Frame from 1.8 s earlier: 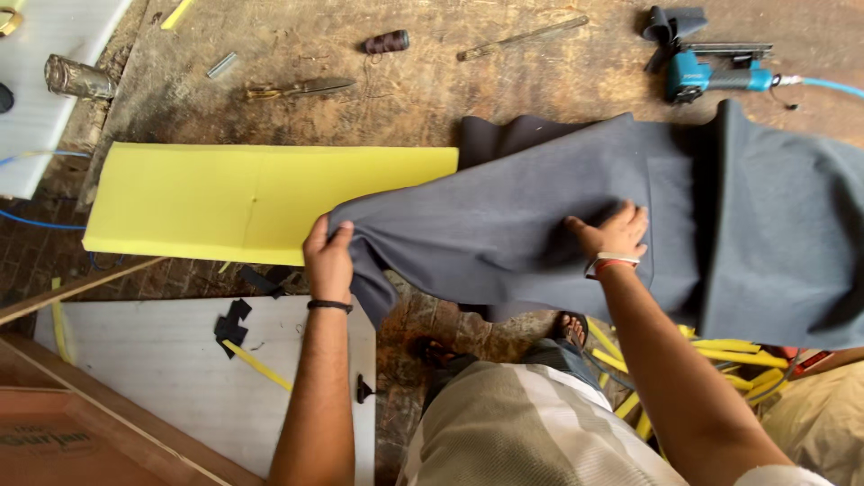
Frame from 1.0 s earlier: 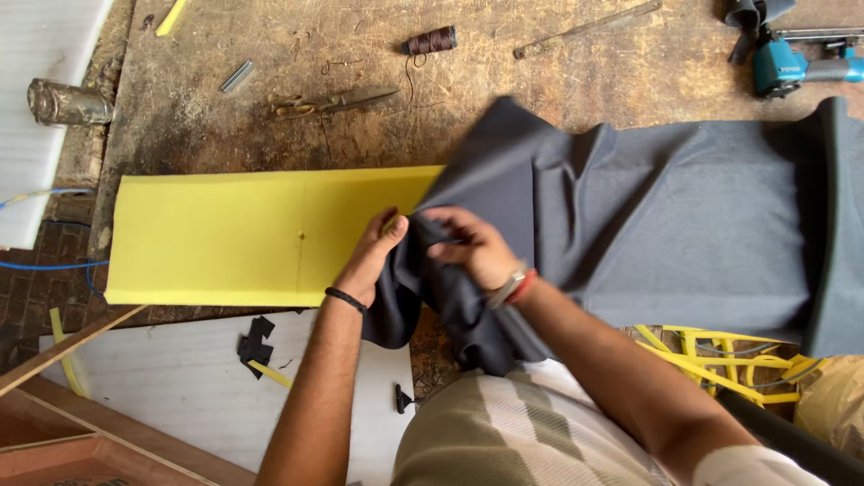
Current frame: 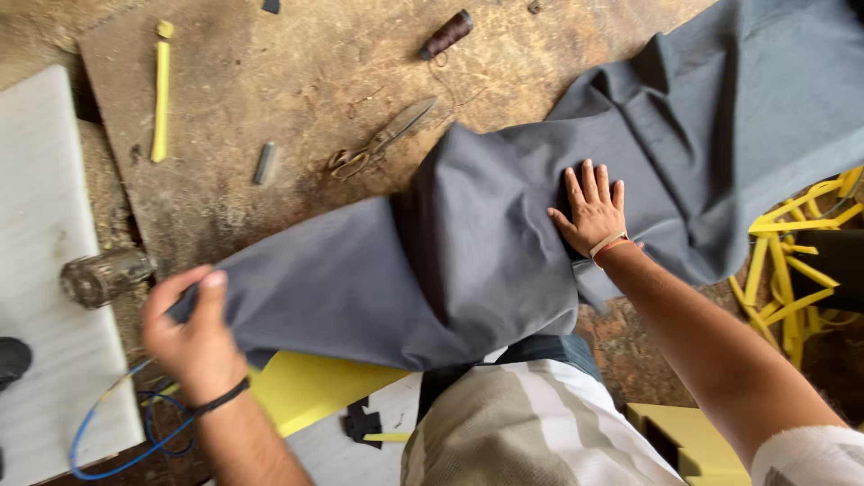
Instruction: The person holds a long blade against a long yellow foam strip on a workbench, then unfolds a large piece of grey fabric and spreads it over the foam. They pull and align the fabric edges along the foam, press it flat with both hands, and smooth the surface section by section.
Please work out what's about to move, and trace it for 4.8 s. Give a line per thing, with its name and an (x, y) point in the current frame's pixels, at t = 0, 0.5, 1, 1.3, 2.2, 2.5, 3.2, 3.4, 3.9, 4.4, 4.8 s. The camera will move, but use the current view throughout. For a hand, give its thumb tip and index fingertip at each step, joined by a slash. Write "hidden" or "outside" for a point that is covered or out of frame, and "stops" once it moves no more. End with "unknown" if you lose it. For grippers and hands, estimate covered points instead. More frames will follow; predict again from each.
large grey fabric: (581, 196) (538, 216) (556, 221) (550, 224) (537, 232) (557, 228) (621, 181) (632, 172) (635, 159) (637, 176) (629, 204)
left hand: (221, 282)/(205, 277) (237, 344)/(187, 336) (418, 200)/(405, 191) (412, 207)/(408, 199) (381, 220)/(367, 211) (400, 211)/(385, 194) (538, 128)/(521, 128) (572, 111)/(554, 112) (580, 116)/(577, 99) (598, 164)/(600, 125) (603, 166)/(600, 127)
right hand: (553, 213)/(572, 169) (508, 273)/(520, 240) (513, 332)/(519, 320) (512, 342)/(511, 331) (506, 361)/(509, 354) (608, 311)/(608, 301) (656, 233)/(673, 210) (635, 207)/(651, 181) (617, 186)/(630, 161) (590, 159)/(608, 131) (658, 269)/(666, 254)

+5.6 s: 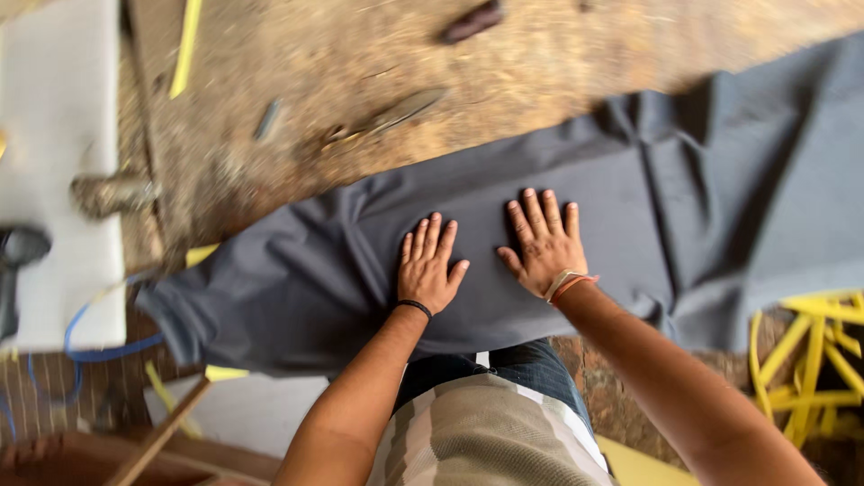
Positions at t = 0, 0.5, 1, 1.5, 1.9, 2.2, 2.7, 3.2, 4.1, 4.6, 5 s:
large grey fabric: (567, 229) (507, 225) (452, 236) (417, 246) (408, 257) (412, 259) (525, 212) (554, 195) (494, 222) (495, 231) (524, 219)
left hand: (466, 262)/(450, 220) (391, 262)/(362, 231) (307, 301)/(299, 276) (216, 305)/(220, 307) (185, 301)/(169, 289) (231, 269)/(222, 246) (482, 273)/(483, 243) (443, 340)/(418, 314) (411, 353)/(398, 345) (407, 359)/(400, 365) (416, 347)/(389, 341)
right hand: (502, 248)/(516, 201) (399, 258)/(394, 211) (360, 306)/(358, 255) (353, 312)/(348, 260) (350, 318)/(345, 262) (347, 309)/(351, 264) (543, 164)/(534, 150) (604, 143)/(607, 122) (373, 121)/(349, 115) (369, 118)/(352, 102) (508, 151)/(520, 113)

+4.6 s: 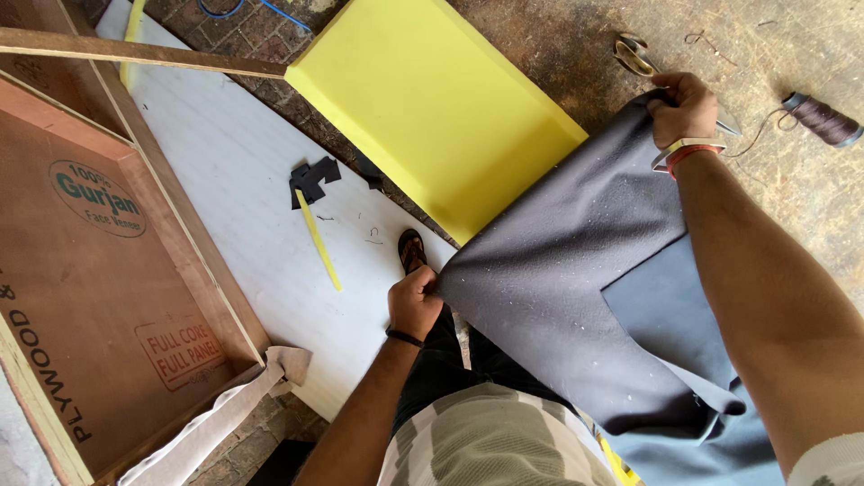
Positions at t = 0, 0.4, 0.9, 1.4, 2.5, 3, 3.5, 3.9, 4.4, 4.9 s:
large grey fabric: (628, 297) (649, 312) (718, 366) (689, 341) (623, 310) (629, 303) (639, 308) (695, 361) (699, 346) (657, 312)
left hand: (437, 286)/(431, 286) (453, 286)/(441, 261) (448, 299)/(453, 268) (438, 303)/(455, 288) (429, 298)/(432, 296) (430, 298)/(435, 297) (424, 292)/(438, 272) (550, 268)/(552, 219) (550, 264)/(548, 212) (556, 259)/(539, 205)
right hand: (649, 102)/(656, 74) (689, 254)/(732, 244) (741, 380)/(754, 387) (672, 227)/(696, 199) (627, 100)/(637, 79) (640, 101)/(649, 84) (698, 218)/(722, 209) (720, 331)/(732, 342) (649, 273)/(658, 257) (560, 226)/(547, 196)

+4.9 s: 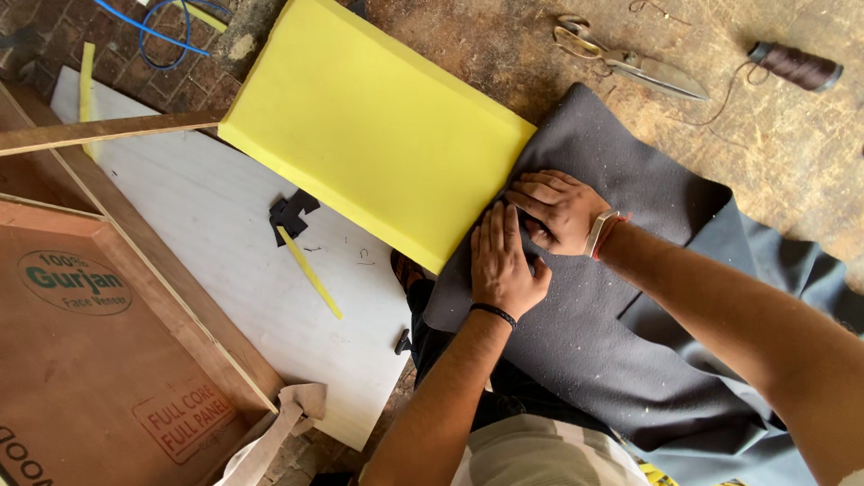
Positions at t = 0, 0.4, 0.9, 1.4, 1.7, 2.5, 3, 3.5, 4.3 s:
large grey fabric: (648, 297) (644, 295) (644, 291) (640, 281) (638, 277) (640, 273) (642, 276) (644, 277) (646, 270)
left hand: (535, 257)/(506, 205) (531, 250)/(511, 203) (565, 226)/(550, 175) (568, 212)/(537, 169) (567, 213)/(541, 174) (501, 268)/(484, 238) (445, 250)/(434, 250) (457, 286)/(451, 243) (451, 283)/(453, 255)
right hand: (531, 223)/(510, 194) (536, 207)/(522, 172) (541, 127)/(538, 122) (550, 174)/(526, 155) (546, 177)/(523, 149) (504, 240)/(478, 222) (488, 273)/(458, 246) (479, 274)/(454, 240) (482, 268)/(460, 244)

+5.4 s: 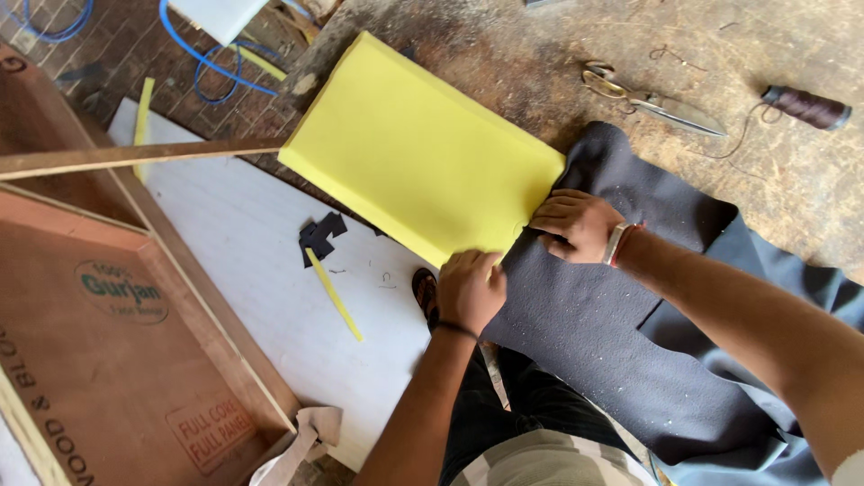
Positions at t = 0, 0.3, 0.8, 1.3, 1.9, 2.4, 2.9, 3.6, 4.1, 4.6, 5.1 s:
large grey fabric: (668, 304) (672, 308) (673, 312) (671, 311) (671, 322) (669, 321) (675, 319) (696, 331) (756, 373) (716, 350) (516, 242)
left hand: (495, 267)/(496, 254) (527, 236)/(520, 199) (541, 197)/(542, 159) (547, 183)/(541, 165) (539, 178)/(534, 155) (538, 177)/(534, 163) (534, 183)/(541, 161) (529, 251)/(528, 207) (679, 392)/(651, 315) (471, 229)/(449, 211) (264, 99)/(238, 103)
right hand: (544, 241)/(534, 227) (560, 208)/(556, 196) (563, 220)/(552, 200) (570, 202)/(569, 190) (548, 225)/(554, 216) (566, 203)/(562, 193) (520, 269)/(529, 254) (603, 338)/(610, 303) (699, 316)/(691, 309) (677, 90)/(652, 147) outside

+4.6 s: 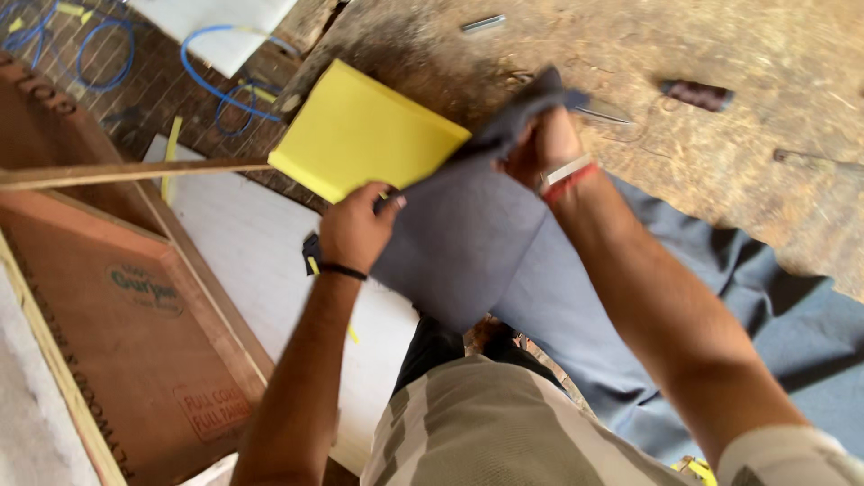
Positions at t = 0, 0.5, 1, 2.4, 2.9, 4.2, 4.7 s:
large grey fabric: (594, 283) (440, 209) (412, 181) (514, 280) (493, 284) (487, 278) (467, 222)
left hand: (402, 199)/(385, 186) (247, 109)/(229, 113) (267, 144)/(265, 155) (487, 200)/(497, 197) (461, 233)/(467, 234) (389, 254)/(420, 233) (338, 174)/(345, 136)
right hand: (543, 79)/(530, 123) outside (329, 61)/(324, 57) (467, 205)/(496, 210) (431, 267)/(457, 269) (441, 348)/(453, 357) (415, 170)/(454, 154)

